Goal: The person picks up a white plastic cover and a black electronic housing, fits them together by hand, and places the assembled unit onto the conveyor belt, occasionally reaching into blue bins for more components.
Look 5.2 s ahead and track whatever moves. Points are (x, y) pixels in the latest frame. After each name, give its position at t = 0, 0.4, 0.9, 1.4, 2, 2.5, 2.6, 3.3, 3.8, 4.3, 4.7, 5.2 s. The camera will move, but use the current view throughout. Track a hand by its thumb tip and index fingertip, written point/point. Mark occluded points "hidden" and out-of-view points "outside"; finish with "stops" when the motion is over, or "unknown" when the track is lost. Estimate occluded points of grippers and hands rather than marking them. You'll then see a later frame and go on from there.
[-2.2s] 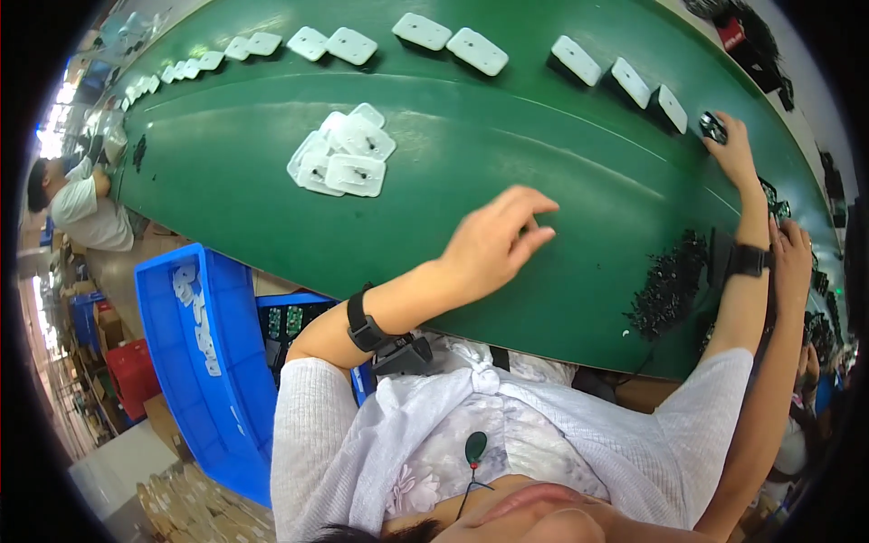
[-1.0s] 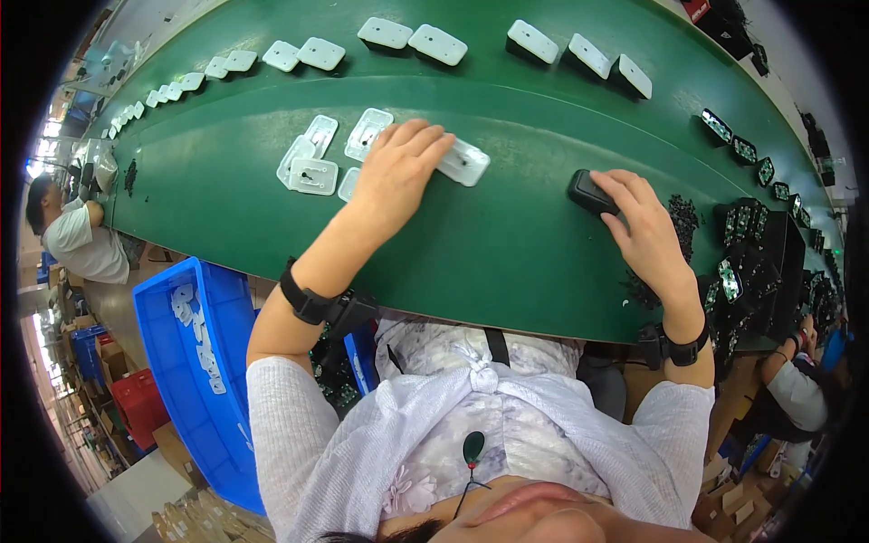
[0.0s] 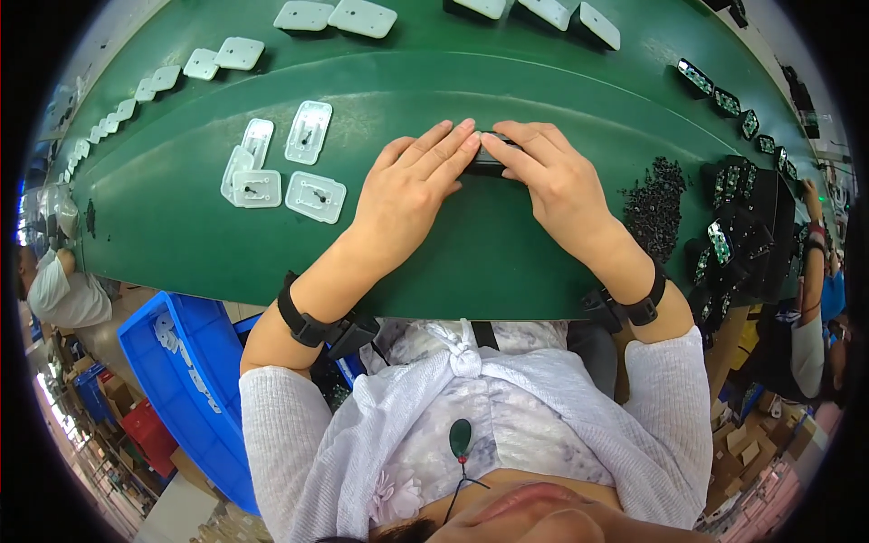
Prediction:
white plastic cover: (509, 159) (528, 143) (646, 65) (647, 41) (627, 31) stops
white plastic cover: (315, 197) (315, 197) (315, 197) (326, 190) (363, 177) (493, 155) (485, 151) (504, 164) (512, 191) (512, 194) (524, 182) (539, 168)
black electronic housing: (489, 153) (511, 120) (655, 50) (635, 42) (611, 37) stops
black electronic housing: (694, 77) (694, 77) (694, 77) (694, 77) (698, 71) (618, 132) (615, 136) (560, 121) (607, 149) (538, 187) (531, 184) (545, 154)
left hand: (440, 174)/(476, 138) (491, 148)/(496, 150) (500, 173)/(510, 164) (351, 197)/(322, 166) (394, 233)/(377, 196) (487, 199)/(488, 158) (496, 188)/(482, 140) (473, 195)/(485, 145) (478, 180)/(521, 158) (470, 180)/(518, 154) (463, 189)/(520, 168) (513, 175)/(516, 137)
right hand: (515, 169)/(492, 137) (531, 136)/(521, 98) (638, 56)/(639, 29) (634, 33)/(620, 20) (667, 72)/(677, 48) (592, 92)/(603, 93) (596, 108)/(605, 97) (564, 135)/(561, 89) (610, 159)/(621, 118) (554, 204)/(554, 165) (549, 210)/(538, 170) (564, 171)/(559, 131)

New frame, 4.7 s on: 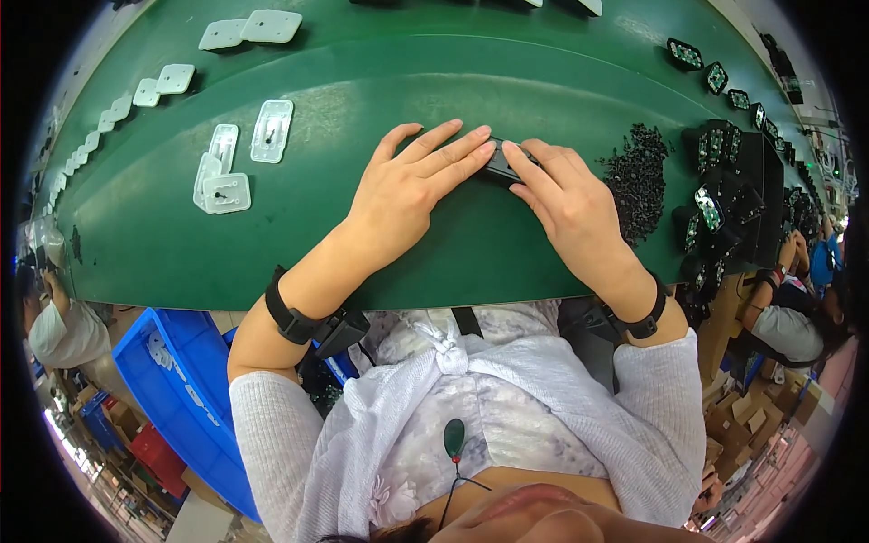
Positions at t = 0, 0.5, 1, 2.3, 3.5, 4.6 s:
white plastic cover: (495, 161) (510, 145) (574, 83) outside stops
white plastic cover: (272, 130) (272, 130) (272, 130) (446, 146) (495, 141) (445, 152)
black electronic housing: (500, 160) (512, 128) (578, 62) (561, 2) stops
black electronic housing: (684, 54) (684, 54) (684, 54) (661, 40) (565, 111) (474, 151)
left hand: (431, 173)/(489, 146) (483, 154)/(483, 115) (505, 149)/(508, 134) (427, 167)/(443, 136) (478, 174)/(524, 154) (432, 152)/(445, 111)
right hand: (523, 187)/(508, 146) (536, 145)/(528, 104) (580, 93)/(581, 44) (650, 55)/(654, 27) (575, 130)/(568, 87) (501, 169)/(493, 122)

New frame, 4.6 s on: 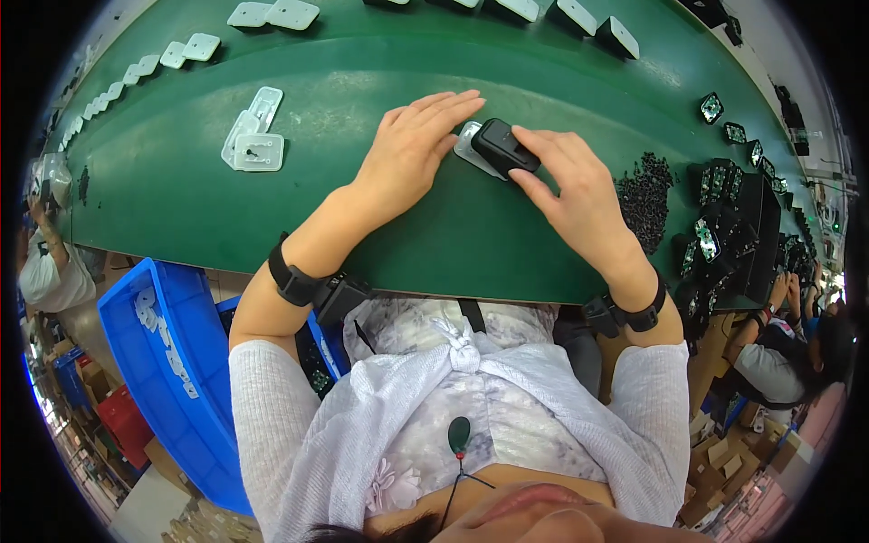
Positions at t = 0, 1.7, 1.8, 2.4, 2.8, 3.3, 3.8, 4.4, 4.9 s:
white plastic cover: (474, 148) (514, 99) (525, 81) (637, 49) (624, 35) stops
white plastic cover: (258, 152) (258, 152) (258, 152) (258, 152) (258, 152) (351, 143) (427, 138) (444, 146) (478, 194)
black electronic housing: (504, 147) (534, 62) (540, 48) (631, 52) (612, 43) stops
black electronic housing: hidden hidden hidden hidden hidden hidden (646, 106) (577, 125) (537, 124)
left hand: (459, 149)/(477, 113) (483, 151)/(486, 140) (471, 152)/(476, 140) (477, 158)/(489, 150) (321, 142)/(303, 117) (353, 169)/(358, 138) (442, 156)/(422, 99) (424, 171)/(434, 116) (449, 209)/(462, 156)
right hand: (521, 172)/(520, 128) (521, 97)/(526, 61) (524, 88)/(531, 50) (629, 46)/(624, 35) (681, 76)/(685, 65) (669, 128)/(689, 133) (655, 111)/(652, 92) (583, 146)/(584, 113) (550, 141)/(550, 108)

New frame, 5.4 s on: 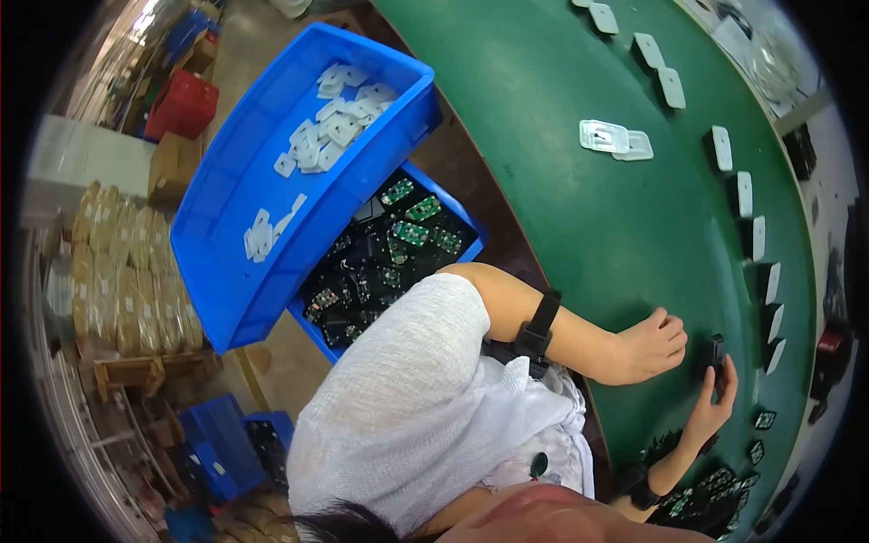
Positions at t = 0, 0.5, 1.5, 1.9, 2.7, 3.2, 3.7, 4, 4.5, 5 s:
white plastic cover: (685, 361) (668, 356) hidden hidden (780, 400) (785, 378) (782, 371) stops
white plastic cover: (631, 144) (631, 144) (631, 144) (631, 144) (631, 144) (631, 144) (618, 127) (654, 223) (678, 337) (666, 342)
black electronic housing: (716, 356) (704, 355) (681, 347) (698, 356) (788, 397) (780, 375) (775, 366) stops
black electronic housing: (764, 421) (764, 421) (764, 421) (764, 421) (764, 421) (764, 421) (766, 398) (771, 405) (719, 381) (697, 349)
left hand: (654, 362)/(676, 339) (649, 350)/(671, 343) (632, 323)/(667, 331) (650, 336)/(679, 321) (663, 339)/(667, 341) (609, 158)/(615, 138) (607, 129)/(625, 112) (640, 225)/(671, 216) (658, 334)/(695, 325) (658, 308)/(691, 324)
right hand: (714, 370)/(727, 355) (702, 373)/(717, 357) (654, 370)/(673, 346) (683, 352)/(693, 334) (766, 379)/(782, 367) (775, 358)/(778, 345) (774, 382)/(779, 391) (767, 399)/(778, 394) (701, 392)/(724, 379) (679, 361)/(700, 339)

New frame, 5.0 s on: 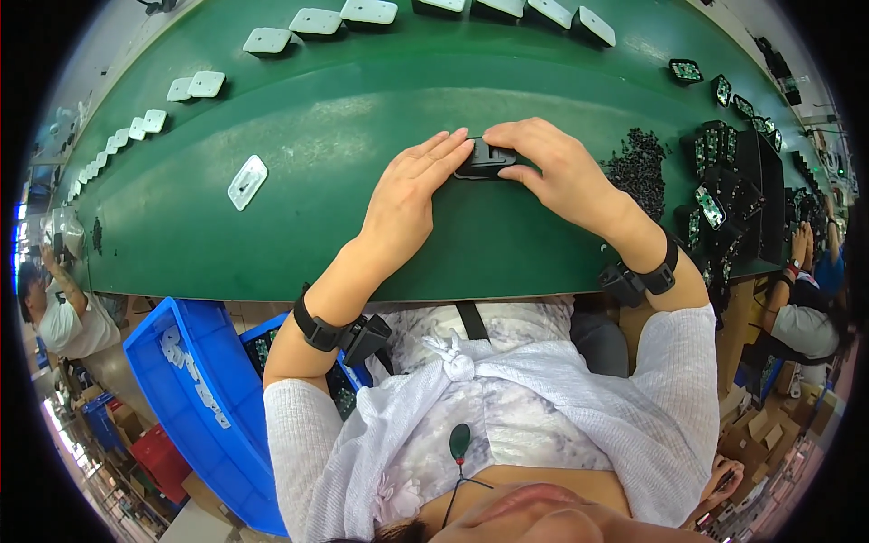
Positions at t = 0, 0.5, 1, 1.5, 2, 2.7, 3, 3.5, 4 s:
white plastic cover: (478, 178) (513, 181) (491, 180) (466, 186) (490, 163) (528, 129) (621, 46) (614, 29) (605, 31)
white plastic cover: (247, 182) (247, 182) (247, 182) (247, 182) (247, 182) (247, 182) (247, 182) (251, 177) (323, 153)
black electronic housing: (483, 157) (565, 103) (586, 143) (492, 172) (482, 170) (527, 101) (635, 41) (604, 38) (594, 39)
left hand: (430, 177)/(466, 142) (463, 213)/(503, 169) (463, 187)/(488, 158) (438, 181)/(480, 152) (437, 191)/(472, 161) (493, 179)/(489, 154) (311, 159)/(295, 137) (252, 192)/(236, 171) (314, 170)/(305, 143)
right hand: (509, 169)/(490, 136) (578, 131)/(580, 89) (591, 169)/(598, 131) (512, 192)/(506, 156) (503, 193)/(491, 159) (533, 134)/(534, 86) (621, 45)/(631, 28) (614, 34)/(616, 15) (660, 141)/(671, 122)

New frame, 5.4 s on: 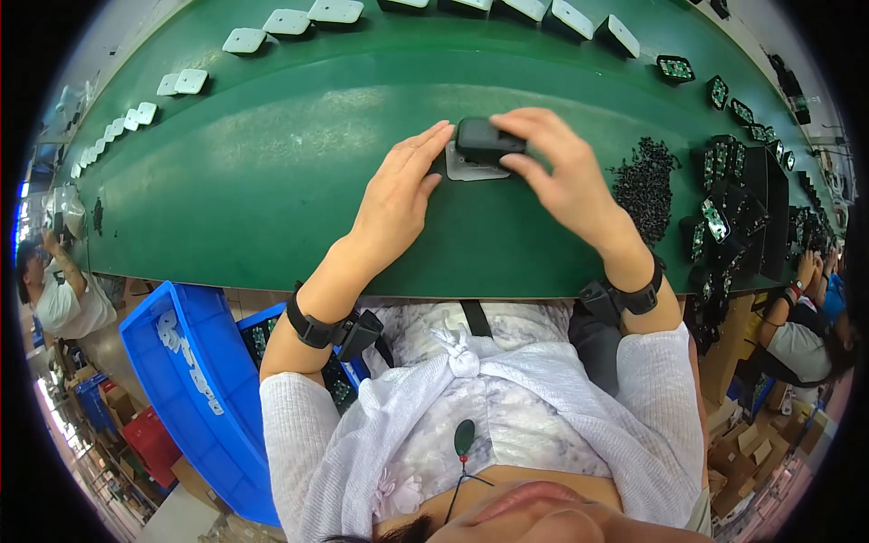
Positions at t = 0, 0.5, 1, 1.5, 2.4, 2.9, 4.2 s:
white plastic cover: (472, 164) (504, 203) (504, 203) (504, 203) (504, 203) (504, 203) (515, 185)
black electronic housing: (489, 140) (559, 142) (508, 125) (485, 139) (479, 157) (495, 166) (584, 127)
green circuit board: hidden (532, 153) (492, 153) (487, 147) (479, 163) (495, 170) (585, 127)
left hand: (431, 177)/(451, 127) (522, 163)/(519, 117) (486, 162)/(468, 142) (477, 156)/(452, 131) (481, 164)/(472, 108) (492, 163)/(488, 126) (520, 206)/(515, 145)
right hand: (514, 157)/(502, 118) (589, 160)/(546, 134) (537, 143)/(514, 110) (524, 150)/(492, 128) (497, 175)/(482, 139) (500, 182)/(489, 140) (613, 137)/(582, 116)

